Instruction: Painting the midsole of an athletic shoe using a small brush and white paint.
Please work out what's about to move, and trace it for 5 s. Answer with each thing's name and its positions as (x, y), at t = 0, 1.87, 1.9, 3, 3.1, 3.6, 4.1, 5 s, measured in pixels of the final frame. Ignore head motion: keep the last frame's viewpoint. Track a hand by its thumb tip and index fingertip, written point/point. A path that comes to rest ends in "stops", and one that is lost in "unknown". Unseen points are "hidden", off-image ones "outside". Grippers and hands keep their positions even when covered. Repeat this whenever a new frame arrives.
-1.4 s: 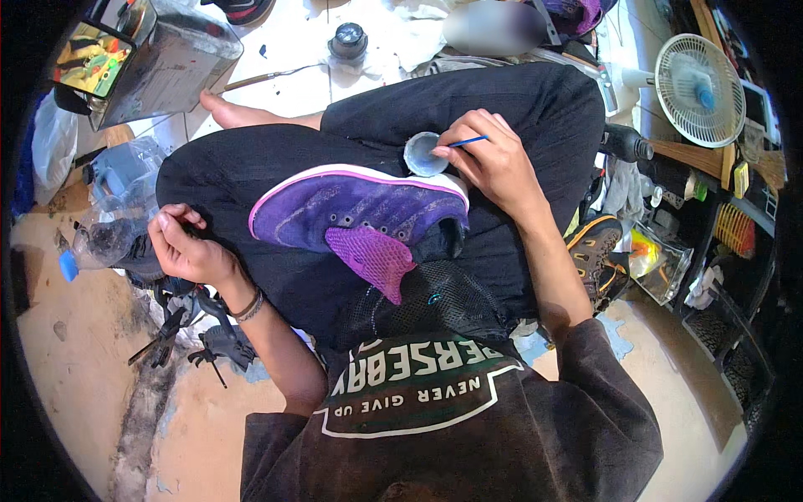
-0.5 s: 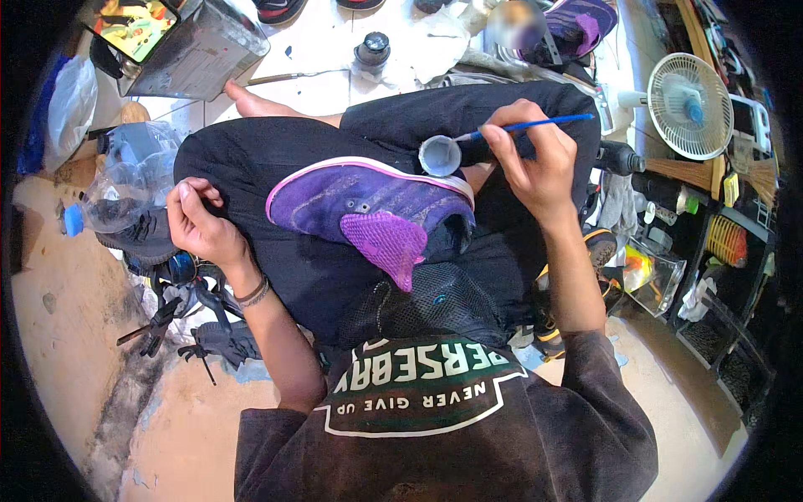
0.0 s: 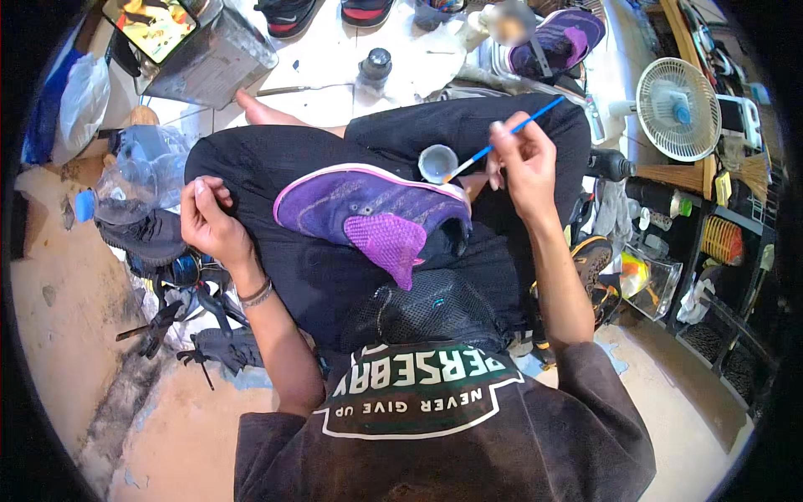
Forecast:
small blue paintbrush: (504, 138) (510, 127) (512, 132) (507, 129) (509, 131) (510, 128) (511, 124) (525, 153)
right hand: (493, 127)/(494, 142) (509, 116)/(509, 135) (510, 118)/(509, 136) (506, 116)/(503, 134) (508, 117)/(505, 134) (506, 116)/(504, 133) (509, 113)/(507, 131) (535, 137)/(526, 148)

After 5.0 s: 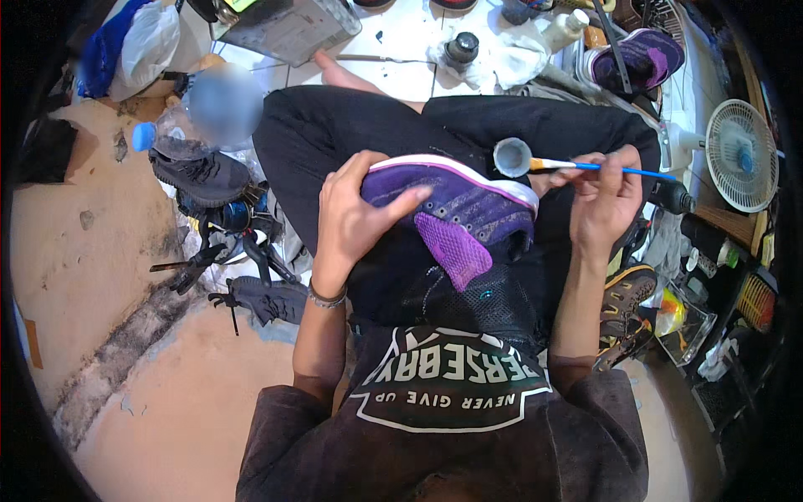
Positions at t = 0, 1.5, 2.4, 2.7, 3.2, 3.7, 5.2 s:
purple athletic shoe: (449, 205) (422, 199) stops
small blue paintbrush: (600, 168) (489, 209) (481, 207) (487, 213) (470, 210) (467, 207) (490, 203)
left hand: (419, 185)/(392, 167) (435, 178)/(396, 173) stops
right hand: (611, 155)/(601, 164) (462, 195)/(470, 185) (454, 187)/(457, 174) (460, 190)/(467, 180) (444, 191)/(452, 182) (438, 189)/(446, 181) (453, 189)/(464, 183)

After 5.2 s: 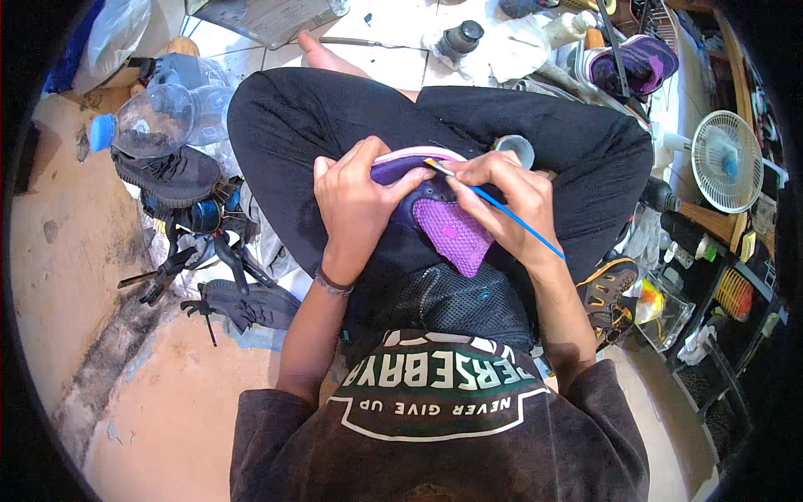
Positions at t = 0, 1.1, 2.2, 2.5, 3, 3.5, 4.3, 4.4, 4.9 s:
purple athletic shoe: (427, 198) (426, 196) (430, 196) (438, 196) (452, 202) stops
small blue paintbrush: (493, 203) (484, 200) (491, 198) (516, 199) (572, 154) (529, 153) (533, 147) (549, 142) (595, 151)
right hand: (454, 188)/(466, 181) (448, 185)/(462, 180) (454, 189)/(468, 182) (478, 182)/(487, 174) (548, 148)/(543, 151) (513, 157)/(522, 155) (515, 155)/(523, 152) (525, 148)/(532, 148) (600, 138)/(589, 148)

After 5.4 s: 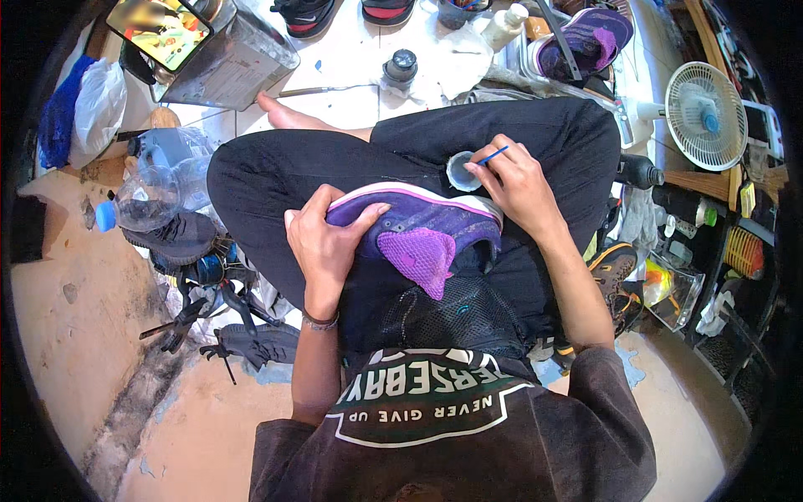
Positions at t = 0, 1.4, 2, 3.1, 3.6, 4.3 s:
purple athletic shoe: (417, 227) (411, 224) (416, 330) (416, 330) (409, 216) (402, 219)
small blue paintbrush: (487, 158) hidden (531, 163) (517, 163) (520, 161) (513, 211)
left hand: (382, 208)/(346, 209) (386, 205)/(347, 206) (303, 208)/(297, 211) unknown
right hand: (473, 167)/(480, 164) (491, 165)/(497, 168) (505, 162)/(509, 172) (490, 163)/(499, 171) (491, 160)/(501, 169) (478, 200)/(492, 199)

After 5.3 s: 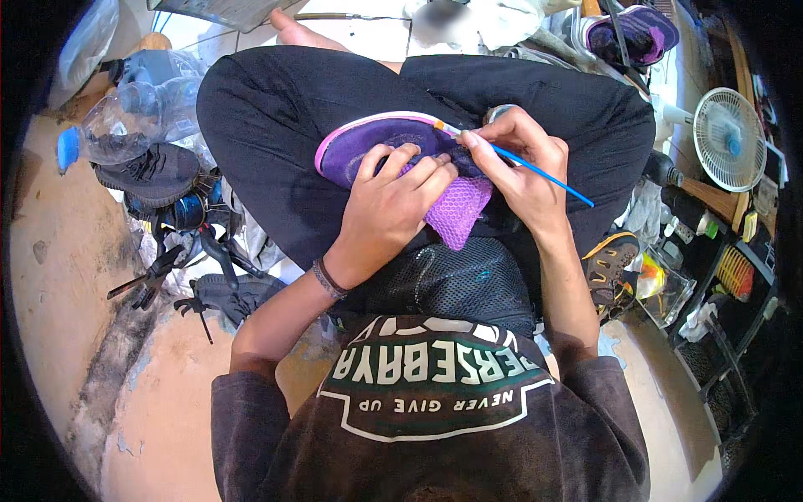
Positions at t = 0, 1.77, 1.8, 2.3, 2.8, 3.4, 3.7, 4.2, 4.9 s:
small blue paintbrush: (512, 158) (505, 164) (505, 164) (483, 152) (467, 157) (461, 159) (498, 170) (491, 165) (484, 163)
right hand: (468, 138)/(480, 137) (451, 129)/(470, 137) (450, 130)/(470, 138) (428, 126)/(451, 127) (421, 131)/(436, 121) (415, 136)/(433, 129) (451, 136)/(471, 142) (445, 138)/(466, 142) (436, 134)/(455, 133)

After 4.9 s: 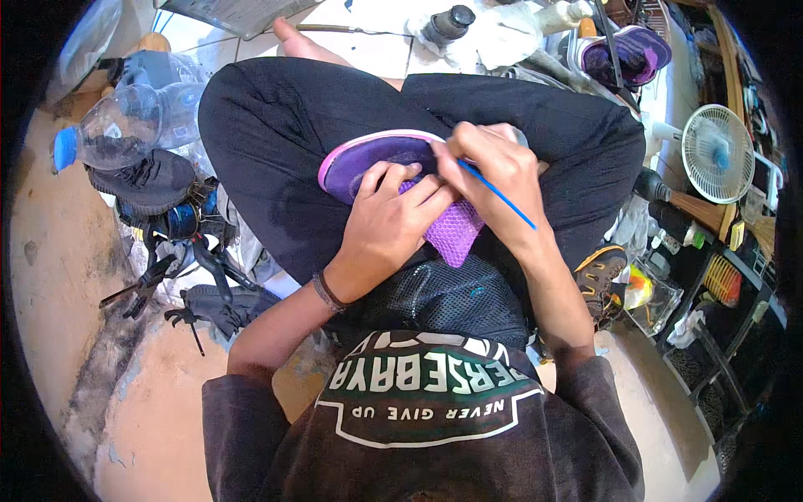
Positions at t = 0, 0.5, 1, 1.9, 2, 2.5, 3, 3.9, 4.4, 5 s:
purple athletic shoe: (417, 176) (418, 174) (415, 174) (424, 192) (426, 198) (425, 198) (424, 186) stops
small blue paintbrush: (484, 183) (498, 181) (489, 178) (536, 178) (532, 165) (472, 158) (574, 213) (590, 205) (593, 180) (610, 162)
left hand: (430, 218)/(454, 185) (431, 216)/(453, 186) (430, 218)/(454, 184) (434, 227)/(451, 207) (433, 238)/(441, 228) (429, 237)/(439, 229) (433, 296)/(446, 202) (541, 185)/(541, 170) (549, 151)/(539, 138) (441, 37)/(431, 63)
right hand: (438, 154)/(457, 153) (452, 153)/(473, 158) (452, 150)/(471, 156) (495, 139)/(501, 155) (487, 126)/(468, 133) (419, 155)/(424, 142) (556, 196)/(530, 211) (612, 187)/(551, 217) (610, 151)/(559, 185) (626, 133)/(592, 169)

